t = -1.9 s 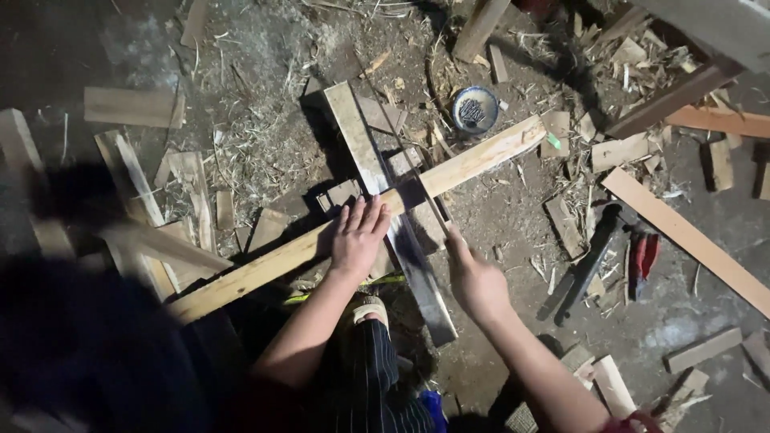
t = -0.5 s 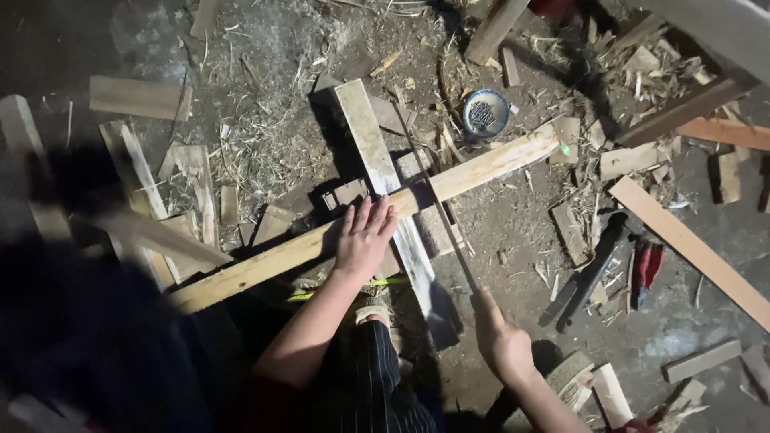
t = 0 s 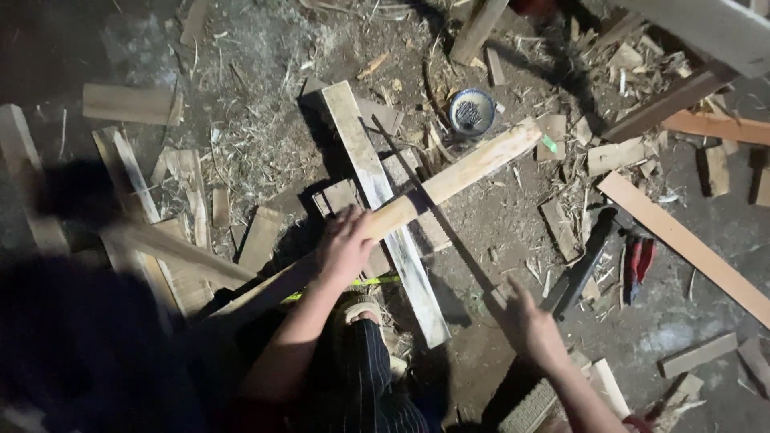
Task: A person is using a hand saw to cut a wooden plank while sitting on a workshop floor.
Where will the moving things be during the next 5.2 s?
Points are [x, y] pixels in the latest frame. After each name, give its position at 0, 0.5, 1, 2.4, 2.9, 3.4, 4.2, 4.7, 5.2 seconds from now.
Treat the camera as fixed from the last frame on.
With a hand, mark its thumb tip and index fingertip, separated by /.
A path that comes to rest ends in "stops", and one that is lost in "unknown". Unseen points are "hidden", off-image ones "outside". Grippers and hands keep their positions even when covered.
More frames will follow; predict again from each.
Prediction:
hand saw: [462, 249] [461, 249] [445, 235] [438, 213] [424, 193] [419, 174] [448, 244] stops
long pale yellow wooden plank: [365, 232] [362, 236] [347, 211] [365, 220] stops
left hand: [371, 236]/[371, 211] [313, 279]/[291, 272] [329, 237]/[320, 211] [386, 223]/[398, 203] stops
right hand: [508, 309]/[519, 274] [501, 310]/[505, 312] [482, 306]/[495, 284] [461, 281]/[454, 252] [450, 258]/[442, 229] [449, 249]/[442, 220] [476, 326]/[476, 295] stops

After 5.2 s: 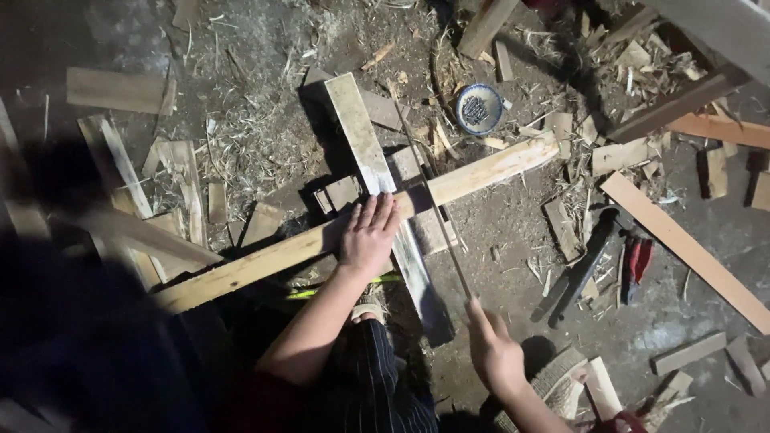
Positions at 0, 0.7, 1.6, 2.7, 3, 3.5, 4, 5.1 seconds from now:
hand saw: [449, 244] [448, 232] [448, 242] [448, 238] [424, 180] [433, 200] [445, 228] [448, 241]
right hand: [472, 326]/[478, 298] [476, 312]/[474, 287] [474, 326]/[475, 295] [477, 322]/[469, 291] [445, 257]/[442, 227] [460, 268]/[458, 244] [473, 302]/[471, 278] [473, 317]/[468, 287]

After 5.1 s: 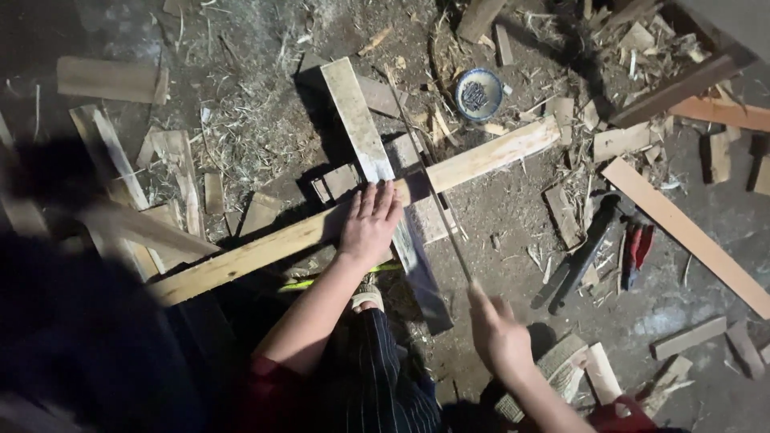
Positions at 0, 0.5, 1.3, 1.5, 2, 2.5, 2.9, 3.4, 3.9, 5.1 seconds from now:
hand saw: [449, 230] [444, 222] [453, 224] [458, 238] [502, 234] [575, 201] [532, 224] [475, 235] [459, 254] [454, 244]
long pale yellow wooden plank: [357, 213] [355, 211] [358, 216] [354, 219] [363, 213] [371, 202] [357, 208] [362, 209] [364, 210] [381, 200]
left hand: [389, 209]/[399, 194] [392, 219]/[399, 193] [391, 211]/[400, 189] [380, 220]/[387, 193] [329, 256]/[307, 233] [323, 257]/[303, 219] [325, 246]/[311, 209] [330, 238]/[321, 198] [402, 214]/[390, 182] [397, 213]/[401, 181]
right hand: [475, 305]/[469, 275] [467, 301]/[469, 274] [515, 294]/[491, 275] [494, 307]/[495, 281] [572, 316]/[557, 270] [595, 312]/[603, 285] [563, 320]/[573, 289] [499, 325]/[516, 298] [487, 337]/[494, 308] [486, 333]/[487, 298]

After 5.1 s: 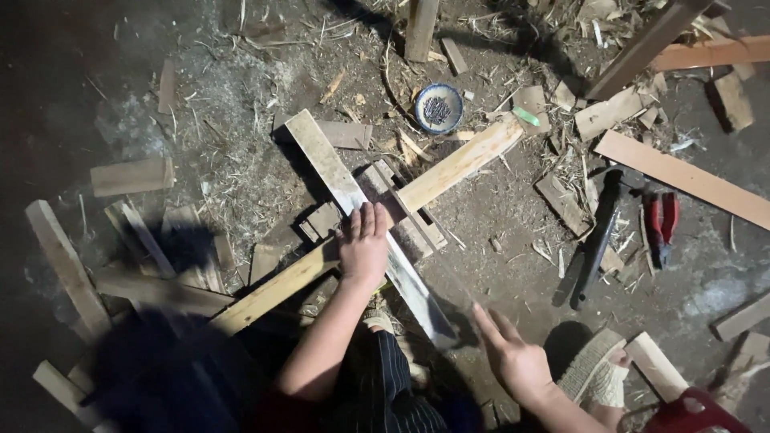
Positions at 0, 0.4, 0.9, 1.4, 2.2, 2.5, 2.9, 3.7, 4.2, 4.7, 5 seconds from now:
hand saw: [440, 255] [402, 209] [396, 195] [394, 192] [456, 253] [452, 252] [454, 249] [423, 225] [424, 220] [428, 218] [412, 188]
long pale yellow wooden plank: [365, 226] [363, 229] [363, 226] [361, 228] [364, 231] [358, 234] [355, 243] [337, 253] [337, 252] [329, 253] [342, 250]
left hand: [382, 235]/[381, 204] [377, 230]/[379, 208] [383, 229]/[378, 204] [384, 232]/[377, 207] [379, 235]/[384, 201] [330, 280]/[301, 256] [323, 275]/[311, 251] [358, 225]/[351, 234] [359, 222]/[353, 227] stops
right hand: [489, 342]/[480, 305] [446, 283]/[426, 246] [440, 271]/[423, 241] [435, 275]/[430, 239] [501, 316]/[516, 281] [513, 327]/[511, 305] [507, 335]/[510, 305] [466, 301]/[459, 265] [462, 287]/[460, 257] [459, 292]/[465, 257] [454, 267]/[455, 237]

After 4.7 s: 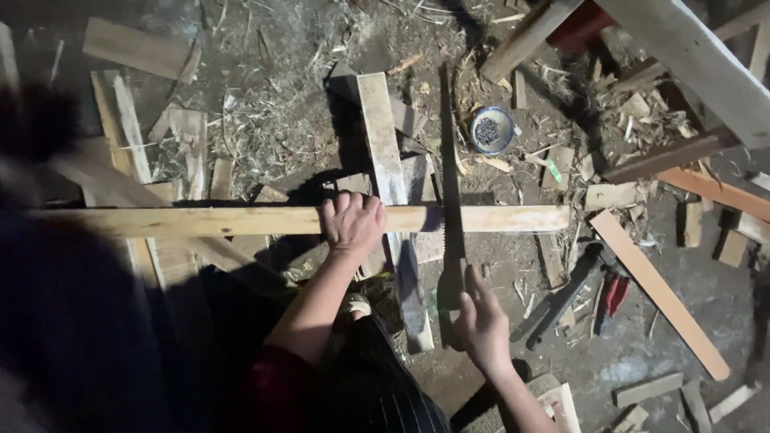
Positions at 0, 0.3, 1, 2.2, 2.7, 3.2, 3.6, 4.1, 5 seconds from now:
hand saw: [454, 223] [444, 189] [467, 255] [445, 207] [464, 262] [462, 264] [465, 257] [464, 267] [462, 267]
long pale yellow wooden plank: [331, 221] [348, 223] [349, 218] [358, 212] [352, 211] stops
left hand: [380, 203]/[368, 209] [377, 201]/[366, 206] [376, 195]/[363, 205] [376, 193]/[366, 202] [372, 191]/[362, 197] [368, 196]/[360, 196] [367, 194]/[359, 192] [385, 200]/[377, 185] [380, 192]/[369, 197]
right hand: [463, 302]/[475, 271] [459, 276]/[470, 249] [493, 350]/[506, 323] [466, 290]/[469, 261] [497, 351]/[503, 323] [491, 359]/[499, 329] [504, 363]/[511, 322] [496, 362]/[504, 332] [489, 363]/[499, 330]

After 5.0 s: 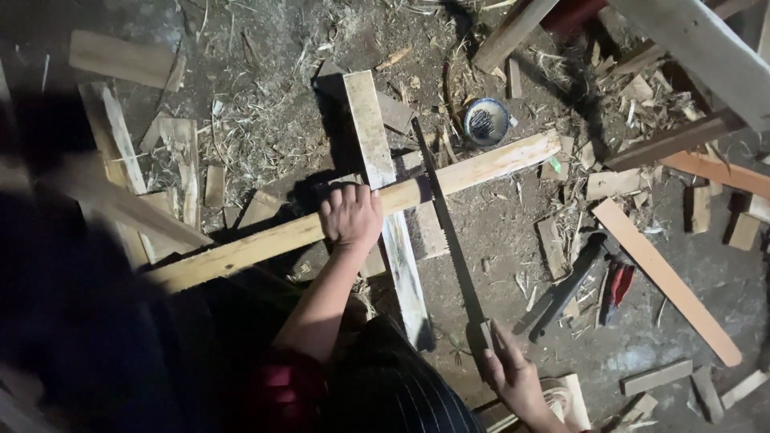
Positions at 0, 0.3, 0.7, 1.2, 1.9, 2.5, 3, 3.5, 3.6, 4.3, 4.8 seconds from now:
hand saw: [458, 262] [482, 253] [458, 238] [452, 235] [451, 232] [454, 244] [453, 242] [454, 240] [458, 253] [455, 245] [462, 254]
right hand: [489, 358]/[497, 323] [547, 368]/[543, 322] [489, 325]/[494, 294] [482, 324]/[489, 294] [486, 322]/[493, 291] [481, 333]/[489, 301] [476, 328]/[481, 297] [476, 324]/[482, 293] [486, 346]/[491, 322] [485, 337]/[489, 310] [498, 344]/[500, 325]

